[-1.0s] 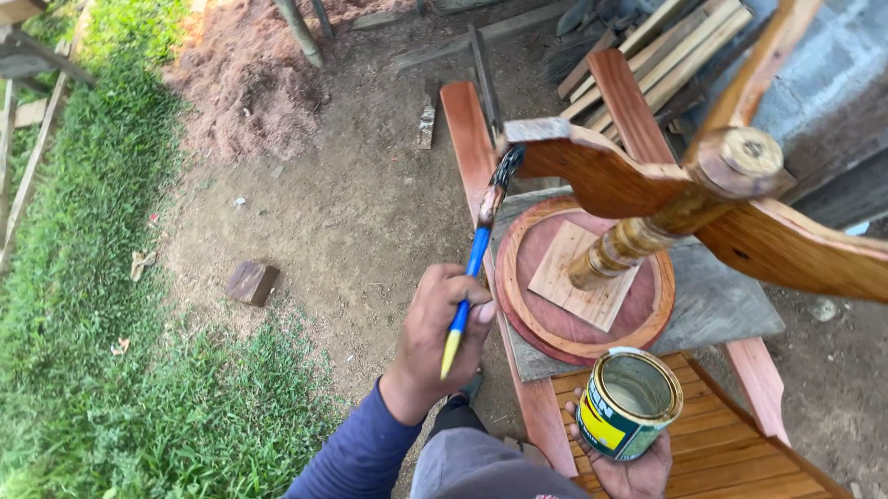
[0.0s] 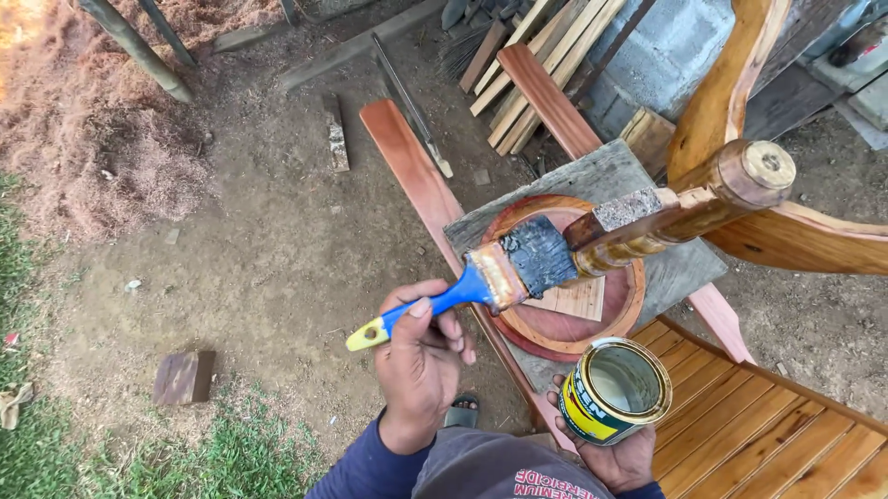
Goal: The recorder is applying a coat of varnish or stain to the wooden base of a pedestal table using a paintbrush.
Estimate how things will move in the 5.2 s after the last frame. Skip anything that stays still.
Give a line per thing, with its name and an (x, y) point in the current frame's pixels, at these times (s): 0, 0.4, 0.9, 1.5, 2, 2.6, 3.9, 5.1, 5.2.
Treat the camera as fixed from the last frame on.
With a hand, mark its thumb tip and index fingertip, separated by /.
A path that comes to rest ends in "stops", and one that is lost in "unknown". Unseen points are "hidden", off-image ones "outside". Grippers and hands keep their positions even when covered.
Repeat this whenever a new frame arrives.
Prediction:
blue paintbrush with yellow tip: (472, 284) (480, 276) (480, 269) (472, 248) (499, 288) (518, 295) (473, 269) (513, 316) (530, 314)
left hand: (421, 303)/(440, 286) (429, 294)/(447, 277) (429, 287)/(446, 270) (417, 275)/(435, 252) (472, 328)/(476, 303) (505, 341)/(507, 320) (431, 283)/(443, 269) (520, 359)/(523, 344) (535, 365)/(545, 346)

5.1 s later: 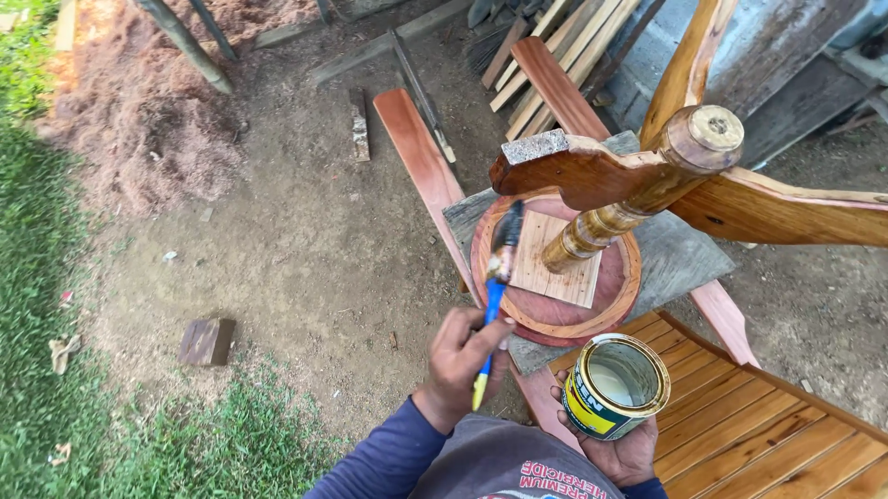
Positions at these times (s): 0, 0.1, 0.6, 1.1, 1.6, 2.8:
blue paintbrush with yellow tip: (495, 291) (513, 290) (517, 295) (457, 300) (577, 317) (665, 285)
open green and yellow varnish can: (616, 387) (621, 386) (657, 394) (659, 394) (660, 403) (713, 439)
left hand: (501, 334)/(503, 317) (516, 341)/(523, 320) (528, 339)/(535, 324) (494, 355)/(504, 346) (584, 379)/(598, 354) (678, 341)/(685, 313)
right hand: (652, 389)/(586, 362) (655, 386)/(589, 362) (697, 397)/(622, 368) (696, 392)/(627, 374) (700, 403)/(630, 377) (758, 442)/(680, 411)

